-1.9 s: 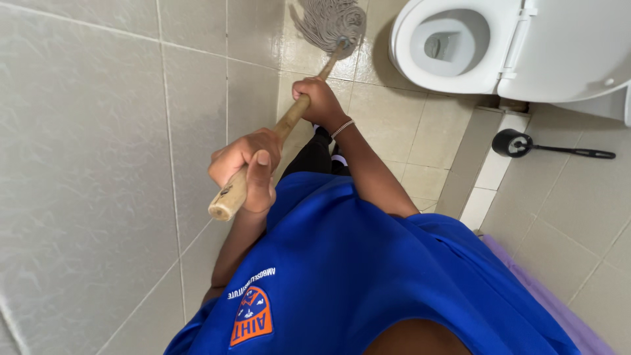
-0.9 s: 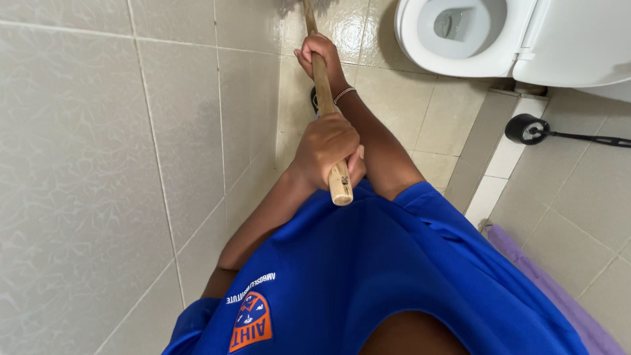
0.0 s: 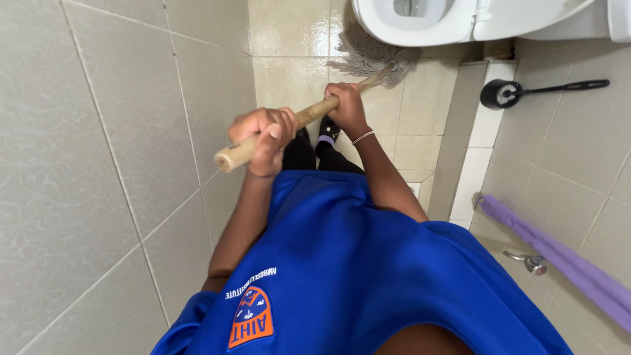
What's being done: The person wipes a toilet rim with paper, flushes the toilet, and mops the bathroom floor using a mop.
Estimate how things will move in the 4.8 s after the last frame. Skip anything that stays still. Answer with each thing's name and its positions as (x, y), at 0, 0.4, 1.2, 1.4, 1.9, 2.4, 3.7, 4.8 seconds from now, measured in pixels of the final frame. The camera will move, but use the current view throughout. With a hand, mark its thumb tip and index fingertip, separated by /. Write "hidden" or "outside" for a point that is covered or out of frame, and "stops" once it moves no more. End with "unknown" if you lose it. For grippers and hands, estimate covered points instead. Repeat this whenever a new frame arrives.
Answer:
wooden-handled string mop: (333, 101) (326, 125) (248, 155) (239, 166) (257, 213) (339, 210) (360, 232) (426, 234)
left hand: (275, 126)/(270, 143) (261, 164)/(261, 175) (266, 256)/(253, 261) (253, 258)/(238, 267) (226, 308)/(217, 322) (307, 295)/(298, 296) (390, 337)/(377, 341) (416, 293)/(392, 286)
right hand: (323, 99)/(329, 103) (323, 120)/(329, 121) (247, 131)/(259, 139) (237, 143)/(250, 149) (254, 191)/(262, 191) (325, 186)/(330, 189) (328, 200)/(339, 204) (396, 205)/(403, 209)

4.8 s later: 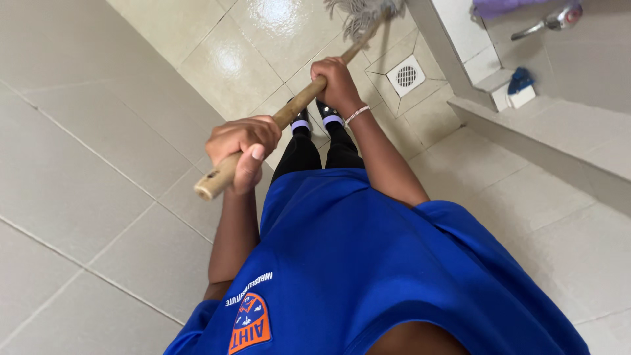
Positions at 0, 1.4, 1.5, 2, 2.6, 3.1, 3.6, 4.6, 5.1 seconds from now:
wooden-handled string mop: (321, 82) (323, 83) (338, 88) (414, 150) (403, 148) (435, 185) (402, 158) (393, 164) (419, 187)
left hand: (261, 146)/(251, 160) (262, 151)/(241, 157) (274, 145)/(252, 152) (395, 231)/(375, 225) (393, 254)/(375, 252) (419, 236)/(398, 227) (356, 229)/(353, 221) (363, 204)/(342, 194) (406, 217)/(382, 203)
right hand: (315, 85)/(321, 82) (305, 76)/(310, 78) (320, 85)/(323, 86) (387, 131)/(394, 139) (368, 120)/(378, 131) (405, 157)/(409, 164) (376, 128)/(381, 139) (369, 132)/(368, 141) (399, 154)/(398, 161)

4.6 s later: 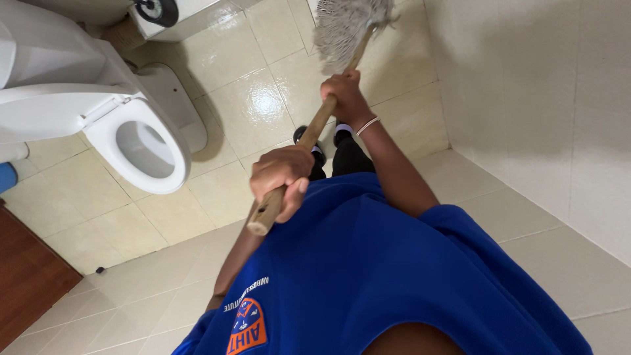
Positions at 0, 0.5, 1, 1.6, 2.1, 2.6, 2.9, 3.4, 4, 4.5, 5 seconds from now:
wooden-handled string mop: (332, 99) (380, 68) (391, 106) (263, 114) (304, 144) (387, 177) (399, 207) (380, 197) (398, 207) (397, 214) (348, 235)
left hand: (305, 175)/(292, 189) (353, 127)/(332, 145) (367, 149)/(340, 155) (244, 214)/(222, 218) (265, 226)/(244, 233) (358, 235)/(334, 229) (383, 278)/(365, 267) (383, 316)/(374, 311) (384, 280)/(362, 273) (365, 254)/(349, 247) (333, 285)/(323, 271)
right hand: (319, 99)/(327, 103) (360, 67)/(365, 70) (365, 104)/(374, 104) (254, 101)/(267, 106) (290, 131)/(298, 131) (369, 153)/(375, 158) (382, 173)/(386, 183) (351, 156)/(357, 168) (367, 177)/(373, 181) (380, 183)/(382, 191) (336, 192)/(338, 202)

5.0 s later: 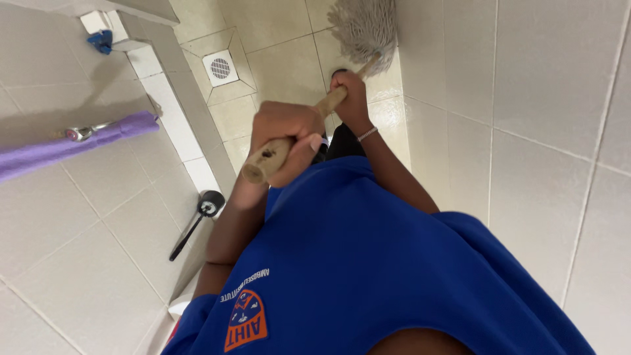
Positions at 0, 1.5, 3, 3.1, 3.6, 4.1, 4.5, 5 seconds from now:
wooden-handled string mop: (341, 92) (324, 140) (331, 102) (322, 97) (287, 161) (343, 209) (387, 219) (367, 196)
left hand: (319, 137)/(298, 146) (305, 221)/(300, 234) (379, 226)/(373, 217) (380, 215)/(371, 206) (331, 240)/(318, 252) (351, 289)/(344, 305) (444, 319)/(425, 325) (453, 305)/(439, 300)
right hand: (327, 92)/(338, 92) (317, 141)/(325, 136) (316, 90)/(326, 97) (306, 87)/(318, 94) (280, 150)/(289, 146) (330, 188)/(336, 185) (367, 188)/(376, 188) (348, 167)/(358, 169)

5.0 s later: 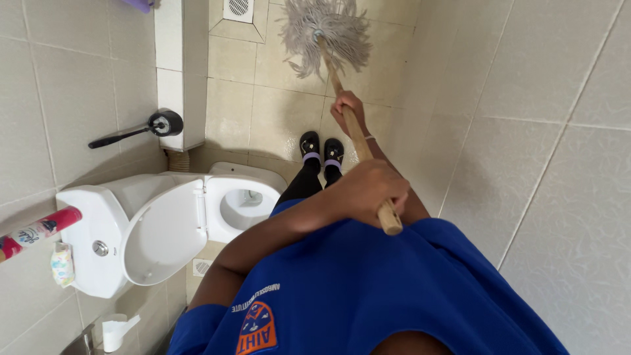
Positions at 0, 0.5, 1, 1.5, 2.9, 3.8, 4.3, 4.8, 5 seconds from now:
wooden-handled string mop: (347, 110) (340, 141) (335, 156) (325, 182) (306, 274) (349, 261) (334, 279) (323, 288) (319, 291)
left hand: (403, 219)/(390, 208) (386, 230)/(364, 235) (382, 238)/(359, 246) (361, 274)/(341, 281) outside (337, 343)/(325, 351) outside outside outside
right hand: (333, 106)/(343, 109) (326, 137)/(333, 139) (323, 154)/(333, 153) (318, 168)/(327, 169) (305, 238)/(312, 242) (344, 232)/(349, 234) (327, 246)/(334, 249) (316, 253)/(324, 257) (313, 254)/(320, 258)

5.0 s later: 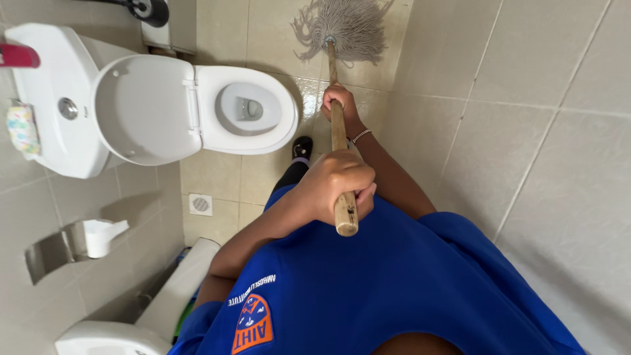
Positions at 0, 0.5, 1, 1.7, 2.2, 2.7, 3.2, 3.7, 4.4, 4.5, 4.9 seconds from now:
wooden-handled string mop: (336, 105) (316, 130) (311, 143) (313, 161) (306, 172) (294, 181) (303, 239) (269, 284) (215, 297) (204, 298) (196, 328)
left hand: (370, 192)/(348, 196) (332, 225)/(311, 230) (320, 242)/(299, 245) (283, 226)/(259, 228) (287, 264)/(257, 263) (284, 278)/(260, 285) (306, 339)/(285, 350) outside outside outside outside
right hand: (323, 107)/(333, 106) (310, 122)/(317, 125) (304, 131)/(312, 135) (309, 148)/(314, 153) (300, 158)/(308, 162) (287, 161)/(297, 164) (299, 214)/(307, 212) (278, 252)/(284, 251) (227, 265)/(232, 266) (215, 268)/(220, 268) (217, 295)/(220, 291)

